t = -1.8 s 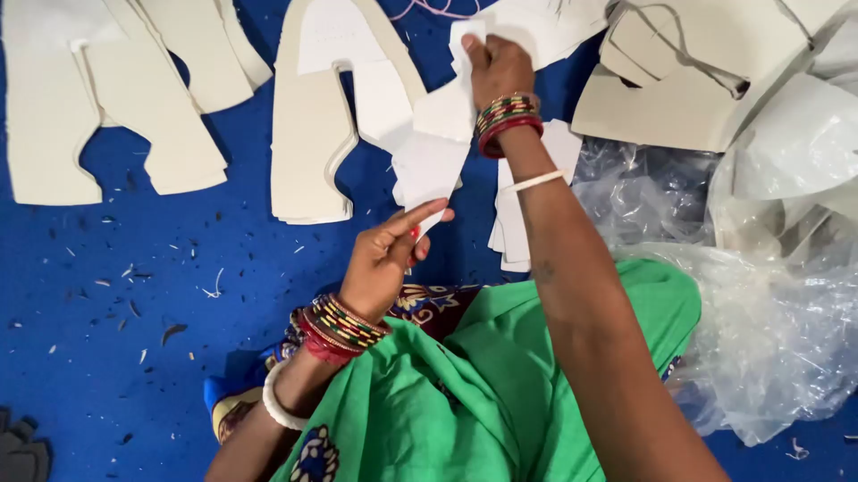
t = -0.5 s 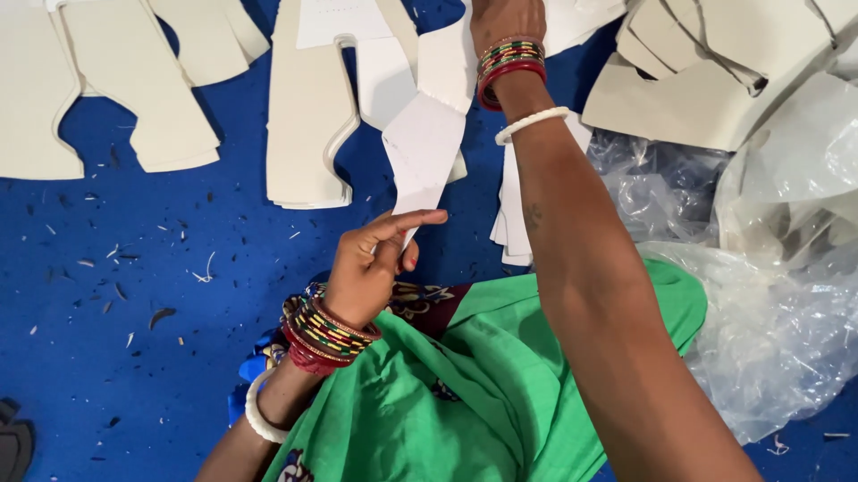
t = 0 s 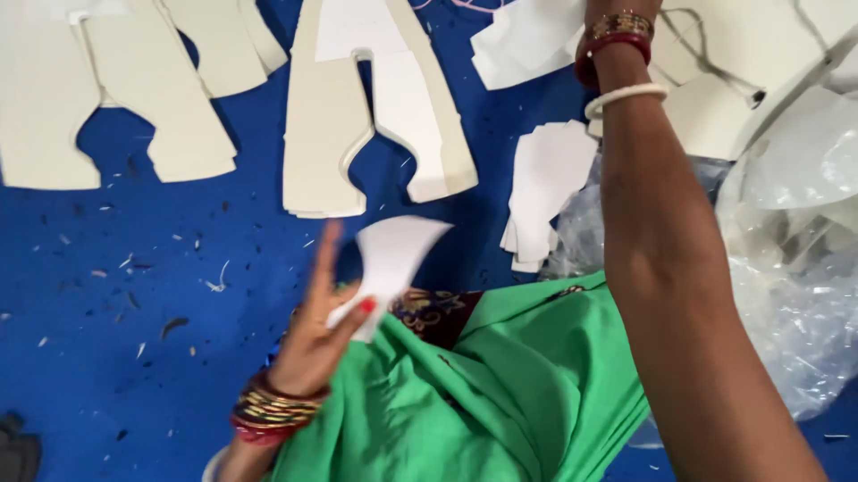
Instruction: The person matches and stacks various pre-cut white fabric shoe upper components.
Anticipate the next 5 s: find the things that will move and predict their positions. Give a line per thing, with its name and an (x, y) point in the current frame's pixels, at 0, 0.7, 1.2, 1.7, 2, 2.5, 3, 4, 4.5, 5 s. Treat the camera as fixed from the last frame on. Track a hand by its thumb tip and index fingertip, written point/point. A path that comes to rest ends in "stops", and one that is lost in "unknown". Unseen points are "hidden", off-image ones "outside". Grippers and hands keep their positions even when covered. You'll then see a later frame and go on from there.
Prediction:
white fabric side panel: (391, 261) (387, 175) (394, 188) (403, 187) (304, 204) (247, 144) (286, 133) (291, 129) (296, 132) (298, 138)
white fabric side panel: (497, 92) (573, 93) (572, 108) stops
left hand: (376, 310)/(340, 233) (336, 254)/(348, 223) (338, 258)/(339, 218) (413, 309)/(359, 206) (349, 249)/(306, 195) (278, 171)/(259, 132) (308, 166)/(277, 117) (307, 163)/(274, 111) (314, 167)/(281, 115) (314, 165)/(284, 117)
right hand: outside (647, 27)/(657, 43) (709, 45)/(723, 32) (388, 226)/(385, 184) (371, 196)/(345, 182) (379, 135)/(383, 96) (385, 142)/(398, 90) (386, 142)/(404, 89) (386, 143)/(403, 90) (401, 117)/(397, 81)

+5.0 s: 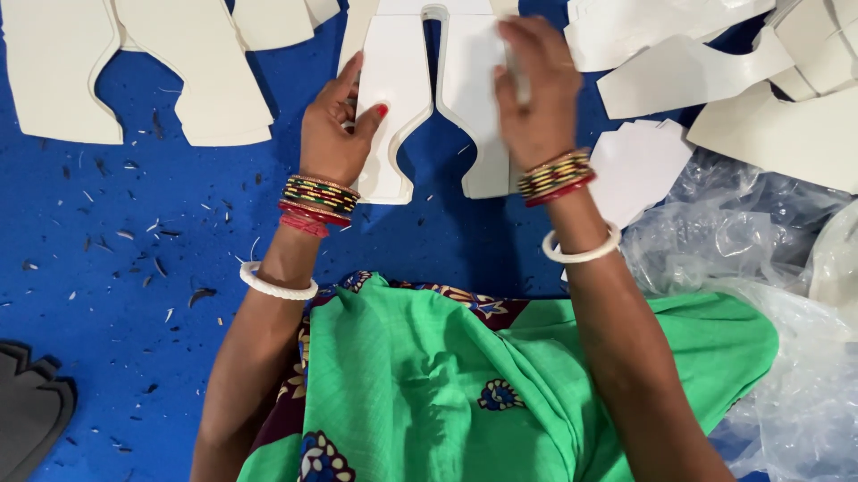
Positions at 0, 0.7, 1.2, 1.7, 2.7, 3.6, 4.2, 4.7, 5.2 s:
white fabric side panel: (398, 94) (392, 105) (392, 110) (411, 87) (411, 87) hidden hidden hidden hidden
white fabric side panel: (685, 72) (685, 72) (685, 72) (685, 72) (685, 72) (685, 72) (685, 72) (724, 28) (497, 113)
cream U-shaped shoe upper: (139, 20) (139, 20) (139, 20) (139, 20) outside (422, 49) (484, 25) (464, 50) (464, 50)
left hand: (384, 113)/(359, 52) (386, 183)/(374, 122) (391, 180)/(383, 149) (413, 180)/(390, 114) (130, 65)/(31, 37) (378, 90)/(342, 7) (416, 109)/(347, 25) (417, 128)/(344, 40) (505, 181)/(501, 104)
right hand: (497, 69)/(500, 21) (417, 85)/(404, 27) (419, 84)/(405, 27) (423, 85)/(411, 28) (488, 130)/(467, 106) (708, 61)/(578, 52) (612, 74)/(618, 48) (759, 89)/(753, 27) (528, 196)/(555, 96)

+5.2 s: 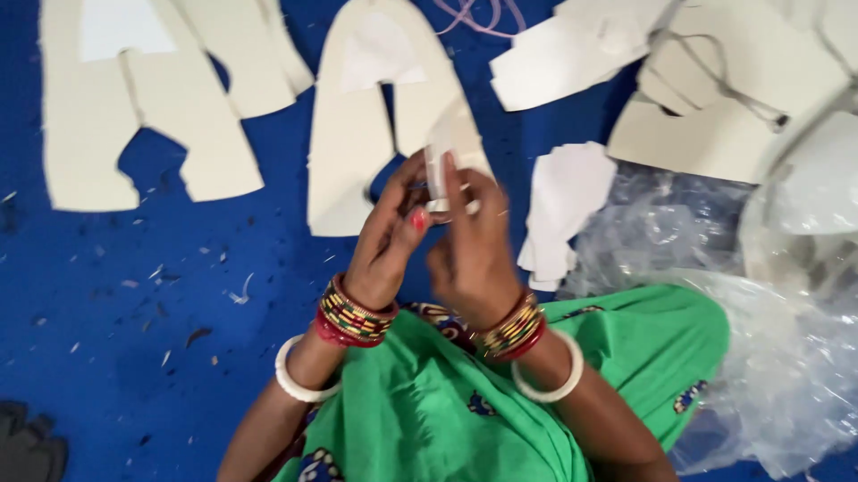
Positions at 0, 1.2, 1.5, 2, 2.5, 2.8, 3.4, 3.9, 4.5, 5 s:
white fabric side panel: (438, 166) (416, 203) (415, 215) (405, 221) (409, 220) (415, 222) (416, 239) (424, 244) stops
left hand: (432, 225)/(425, 161) (369, 194)/(391, 190) (394, 209)/(393, 200) (366, 196)/(391, 191) (393, 217)/(391, 204) (367, 199)/(387, 193) (400, 227)/(400, 215) (391, 243)/(371, 180) (374, 234)/(356, 161) (399, 239)/(370, 160)
right hand: (457, 235)/(459, 154) (436, 226)/(433, 222) (429, 234)/(428, 220) (422, 241)/(422, 232) (424, 240)/(427, 235) (430, 242)/(430, 233) (428, 230)/(427, 229) (434, 235)/(432, 234) stops

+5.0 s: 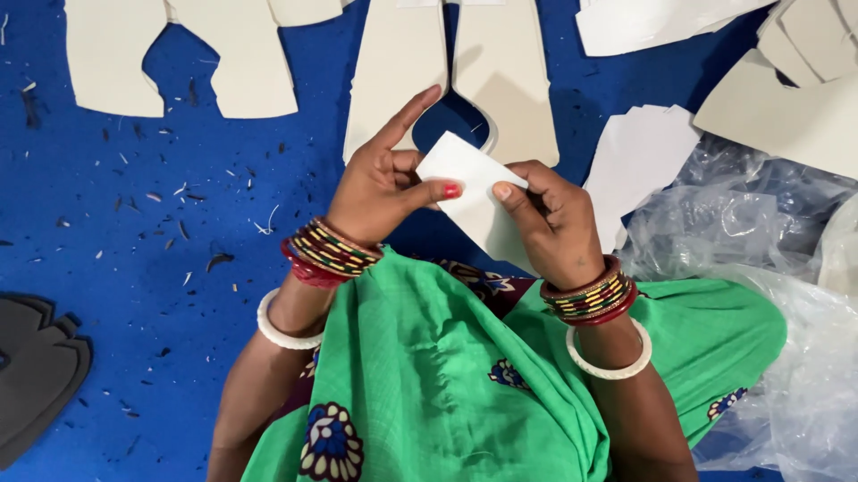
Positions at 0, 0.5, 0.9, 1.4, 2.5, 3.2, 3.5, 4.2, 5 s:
white fabric side panel: (475, 195) (482, 193) (491, 202) (530, 174) (826, 109) stops
white fabric side panel: hidden hidden hidden hidden outside outside outside (385, 83) (406, 61)
left hand: (455, 189)/(431, 87) (469, 191)/(410, 81) (447, 202)/(405, 82) (434, 173)/(408, 87) (379, 141)/(381, 95) (375, 142)/(381, 99) (382, 145)/(388, 103) (364, 98)/(343, 27) (384, 61)/outside
right hand: (500, 188)/(495, 182) (506, 187)/(502, 181) (516, 192)/(512, 184) (581, 175)/(583, 153) (713, 14)/outside (669, 5)/outside (657, 54)/(683, 49) (480, 25)/outside (472, 33)/outside

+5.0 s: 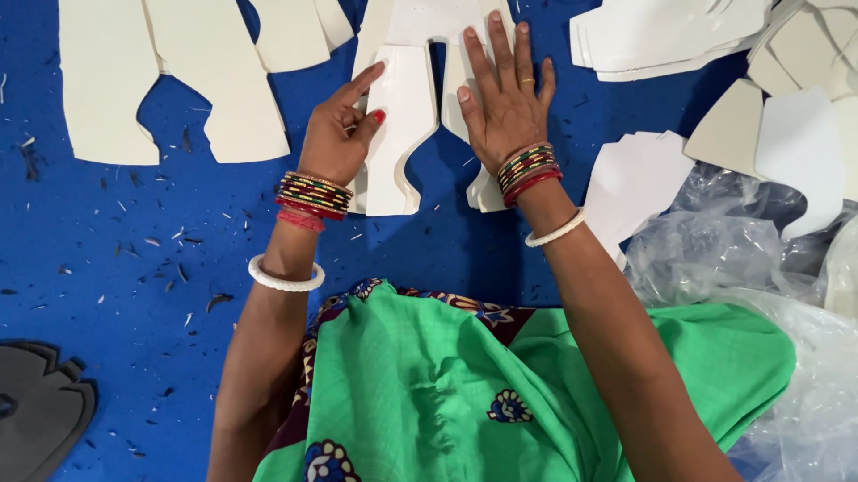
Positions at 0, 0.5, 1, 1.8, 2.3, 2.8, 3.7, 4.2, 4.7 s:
white fabric side panel: hidden hidden hidden hidden hidden hidden (654, 164) (654, 164) (663, 184)
left hand: (381, 120)/(381, 64) (382, 120)/(384, 67) (391, 124)/(377, 62) (388, 194)/(366, 147) (389, 197)/(399, 150) (410, 161)/(398, 126) (380, 104)/(367, 59) (411, 147)/(400, 90) (563, 261)/(584, 249)
right hand: (461, 92)/(469, 35) (471, 92)/(468, 32) (428, 117)/(425, 56) (424, 112)/(422, 56) (426, 107)/(426, 49) (430, 99)/(417, 60) (611, 197)/(672, 171) (598, 203)/(655, 174) (605, 258)/(646, 198)

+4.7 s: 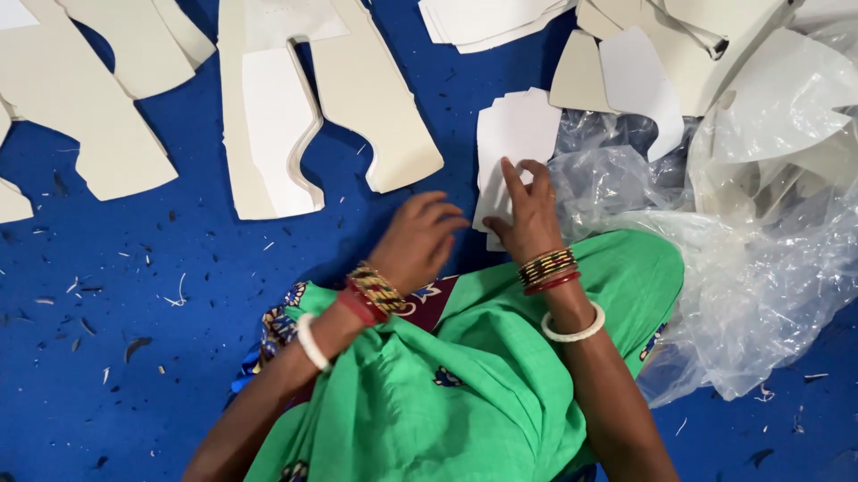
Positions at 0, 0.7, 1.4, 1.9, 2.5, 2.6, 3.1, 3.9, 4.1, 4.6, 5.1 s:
white fabric side panel: (516, 147) (590, 112) (372, 167) (338, 107) (338, 102) (336, 105) (334, 103) (323, 103) (324, 103) (322, 103) (305, 78)
left hand: (444, 235)/(459, 220) (471, 244)/(485, 208) (369, 172)/(346, 122) (247, 94)/(257, 35) (252, 94)/(263, 41) (253, 96)/(263, 39) (263, 91)/(266, 43) (301, 98)/(269, 41) (300, 98)/(267, 40) (301, 97)/(268, 39) (285, 87)/(263, 34)
right hand: (490, 226)/(505, 163) (660, 133)/(646, 125) (398, 175)/(398, 166) (366, 117)/(367, 105) (366, 114)/(368, 102) (365, 115)/(368, 102) (362, 115)/(365, 104) (359, 174)/(360, 111) (369, 174)/(357, 162) (362, 180)/(355, 167) (287, 139)/(292, 60)

